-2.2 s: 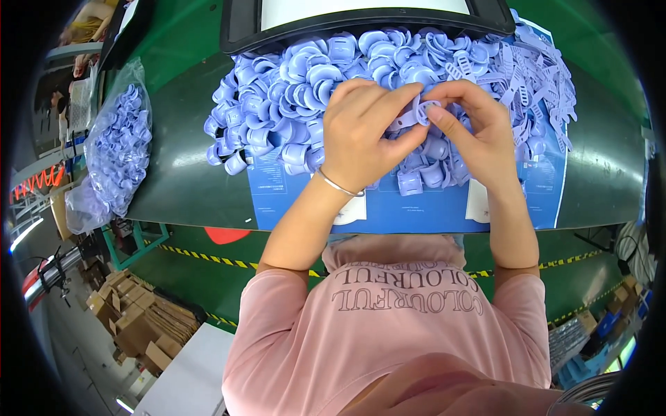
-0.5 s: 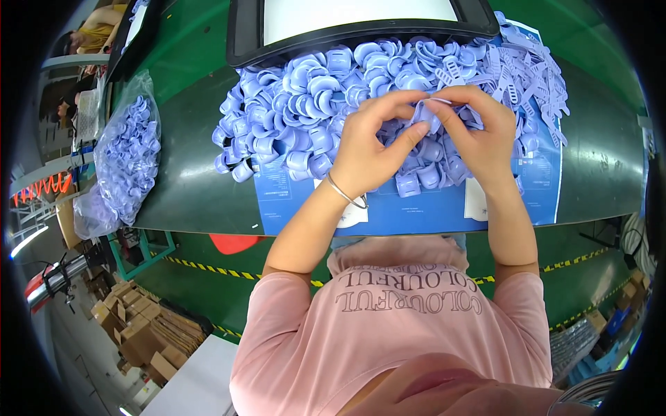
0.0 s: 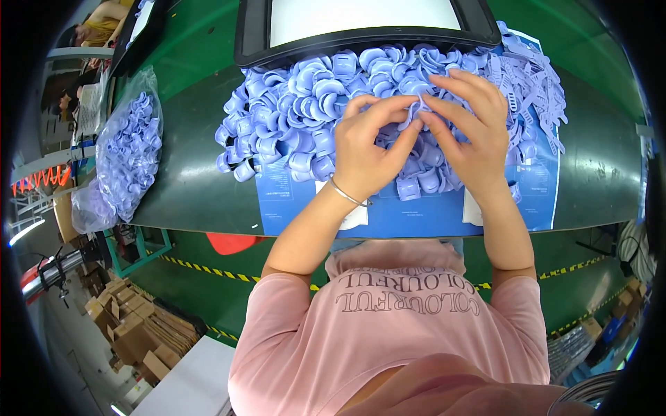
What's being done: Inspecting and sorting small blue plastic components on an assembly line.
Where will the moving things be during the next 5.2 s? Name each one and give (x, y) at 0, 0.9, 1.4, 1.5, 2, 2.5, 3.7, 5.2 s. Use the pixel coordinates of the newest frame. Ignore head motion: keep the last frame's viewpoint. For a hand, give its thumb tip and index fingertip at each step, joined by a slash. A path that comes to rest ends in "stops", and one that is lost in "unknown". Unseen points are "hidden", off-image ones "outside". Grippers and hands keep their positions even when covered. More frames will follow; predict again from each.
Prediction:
curved blue plastic shell: (413, 111) (415, 105) (443, 104) (448, 102) (473, 107) (427, 99) (426, 114) (415, 107)
slotted lavender strap: (424, 103) (423, 96) hidden hidden hidden (440, 103) (433, 118) (422, 112)
left hand: (416, 124)/(414, 102) (417, 121)/(411, 91) (430, 122)/(426, 93) (433, 124)/(430, 99) (455, 142)/(459, 117) (420, 129)/(430, 127) (424, 137)/(403, 65) (421, 125)/(398, 68)
right hand: (430, 114)/(433, 100) (432, 119)/(428, 103) (452, 105)/(443, 93) (452, 107)/(444, 94) (479, 86)/(478, 75) (443, 113)/(436, 100) (440, 107)/(443, 105) (432, 117)/(434, 113)

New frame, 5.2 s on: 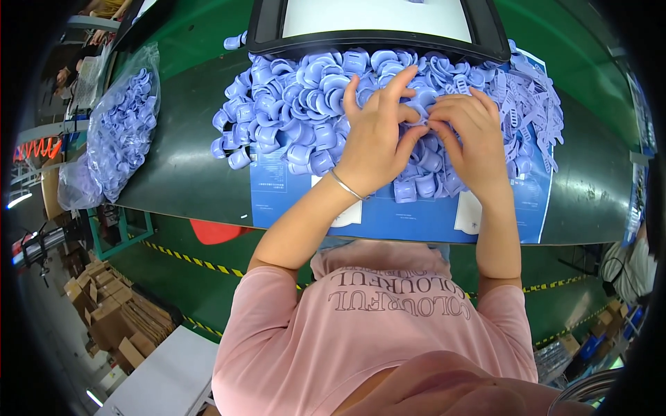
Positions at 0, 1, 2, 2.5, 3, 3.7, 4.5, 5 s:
curved blue plastic shell: (416, 112) (426, 156) hidden hidden outside stops
slotted lavender strap: (427, 118) (437, 159) hidden hidden hidden hidden hidden hidden
curved blue plastic shell: hidden hidden (414, 108) (418, 113) (418, 119) (433, 98) (415, 96) (424, 102)
slotted lavender strap: hidden hidden (466, 90) (445, 106) (439, 122) (461, 100) (456, 102) (446, 104)
pair of blue plastic shells: (237, 42) (237, 42) (237, 42) (237, 42) (226, 43) (375, 91) hidden hidden
left hand: (424, 130)/(410, 72) (390, 90)/(356, 44) (410, 109)/(404, 101) (409, 109)/(408, 90) (236, 47)/(222, 41) (374, 98)/(391, 51) (410, 104)/(417, 83) (423, 115)/(422, 87)
right hand: (436, 124)/(438, 119) (447, 136)/(440, 138) (467, 103)/(464, 98) (429, 121)/(426, 119) (424, 124)/(430, 120) (446, 108)/(446, 110) (467, 96)/(439, 97) (449, 106)/(433, 119)

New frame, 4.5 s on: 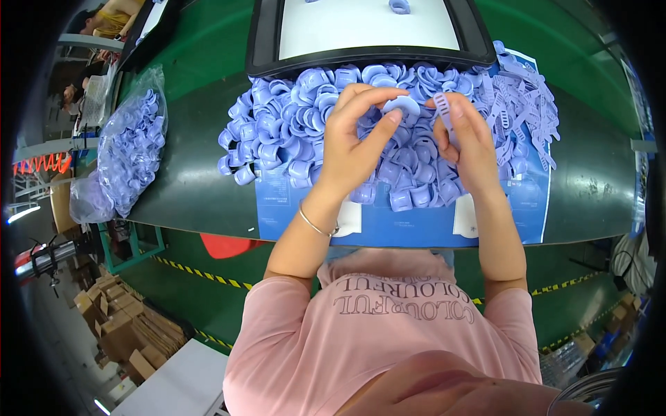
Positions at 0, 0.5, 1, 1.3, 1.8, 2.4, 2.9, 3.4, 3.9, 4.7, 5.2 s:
curved blue plastic shell: (402, 108) (412, 113) (416, 118) (416, 120) (426, 128) (419, 122) (418, 125) hidden hidden (421, 127) (415, 130)
slotted lavender strap: (443, 110) (432, 113) (424, 136) (431, 134) (438, 139) (429, 126) (425, 124) (429, 116) (428, 115) (425, 113) (419, 120)
left hand: (397, 117)/(402, 96) (412, 125)/(409, 98) (411, 132)/(414, 111) (412, 130)/(418, 113) (423, 133)/(425, 124) (419, 126)/(421, 123) (415, 128)/(419, 119) (421, 134)/(417, 125) (410, 135)/(409, 129) (411, 138)/(417, 113) (408, 136)/(409, 119)
right hand: (452, 103)/(427, 107) (435, 114)/(421, 128) (424, 133)/(416, 166) (430, 125)/(425, 160) (434, 128)/(427, 158) (427, 131)/(424, 141) (427, 132)/(427, 140) (430, 121)/(431, 104) (414, 143)/(418, 128) (427, 115)/(434, 111) (426, 121)/(437, 115)

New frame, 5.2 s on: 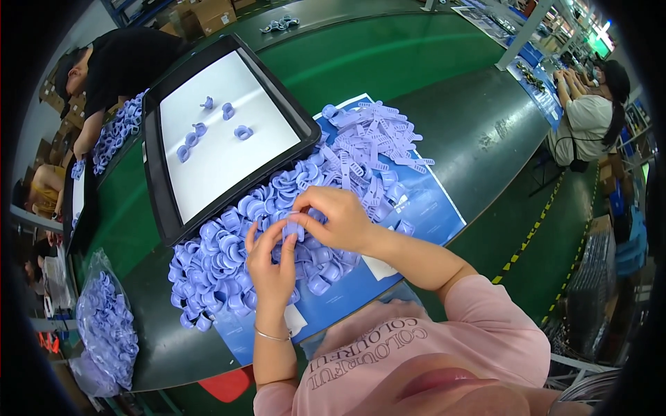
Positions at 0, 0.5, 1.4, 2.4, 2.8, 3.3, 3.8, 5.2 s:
curved blue plastic shell: (292, 230) (284, 222) (279, 226) (292, 246) (292, 234) (281, 240) (289, 231) (284, 225)
left hand: (292, 236)/(285, 224) (284, 234)/(276, 219) (278, 235)/(268, 216) (295, 247)/(290, 233) (297, 241)/(296, 233) (277, 234)/(258, 214) (292, 239)/(260, 210) (300, 234)/(261, 203)
right hand: (295, 219)/(299, 210) (291, 226)/(286, 212) (290, 237)/(287, 227) (302, 211)/(300, 205) (297, 217)/(290, 211) (294, 239)/(292, 233) (291, 227)/(294, 220) (302, 215)/(298, 213)

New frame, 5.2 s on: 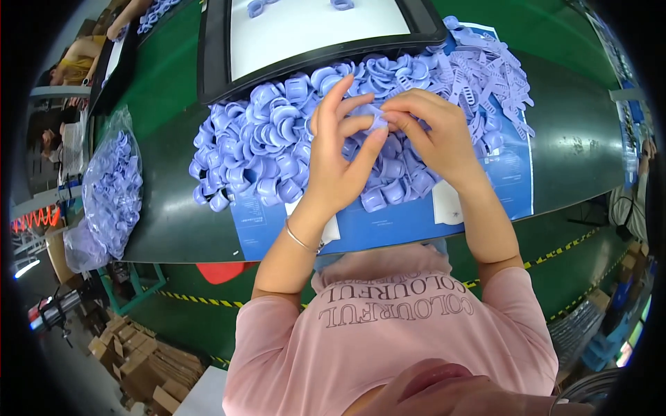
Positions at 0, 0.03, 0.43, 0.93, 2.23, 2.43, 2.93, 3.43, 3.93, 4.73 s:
curved blue plastic shell: (373, 118) (371, 116) (369, 115) (359, 136) (275, 14) stops
slotted lavender strap: (380, 119) (378, 118) (374, 119) (370, 135) hidden hidden hidden hidden hidden hidden
curved blue plastic shell: hidden hidden hidden hidden (387, 136) (387, 136) (381, 114) (382, 133) (366, 128) (373, 120)
slotted lavender strap: hidden hidden hidden hidden (411, 90) (411, 90) (413, 75) (385, 111) (408, 121) (383, 123)
left hand: (381, 136)/(349, 81) (381, 133)/(347, 80) (376, 130)/(342, 80) (363, 126)/(334, 74) (387, 147)/(389, 128) (383, 143)/(383, 127) (367, 122)/(363, 116) (367, 130)/(368, 114) (364, 119)/(358, 115) (363, 120)/(368, 111)
right hand: (393, 115)/(388, 111) (393, 116)/(388, 111) (386, 125)/(381, 103) (372, 153)/(362, 117) (416, 99)/(418, 81) (417, 100)/(417, 88) (421, 83)/(423, 75) (390, 110)/(383, 126) (402, 97)/(388, 121) (386, 121)/(381, 127)

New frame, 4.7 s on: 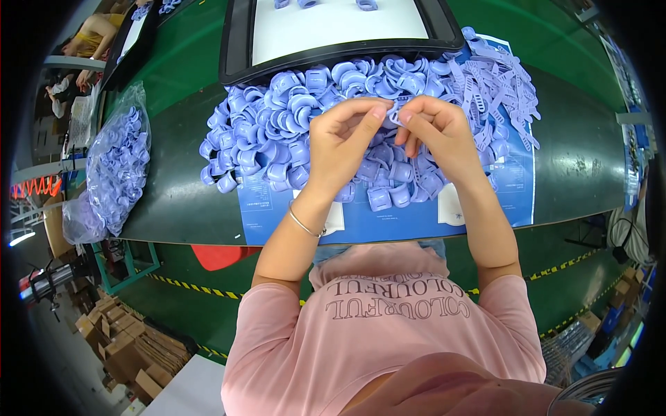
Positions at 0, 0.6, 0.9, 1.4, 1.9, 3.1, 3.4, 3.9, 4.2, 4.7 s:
slotted lavender strap: (399, 118) (393, 113) (393, 109) (403, 117) (405, 107) (395, 99) stops
left hand: (380, 112)/(385, 105) (381, 118)/(385, 112) (384, 115)/(379, 112) (400, 128)/(389, 97) (401, 132)/(400, 106) (391, 125)/(392, 100) (384, 121)/(388, 94) stops
right hand: (402, 116)/(396, 121) (395, 123)/(398, 116) (391, 124)/(388, 97) (403, 124)/(406, 118) (406, 110)/(411, 106) (401, 117)/(401, 106) (398, 123)/(398, 120) (402, 125)/(396, 124) (402, 121)/(397, 119) (401, 119)/(397, 112)

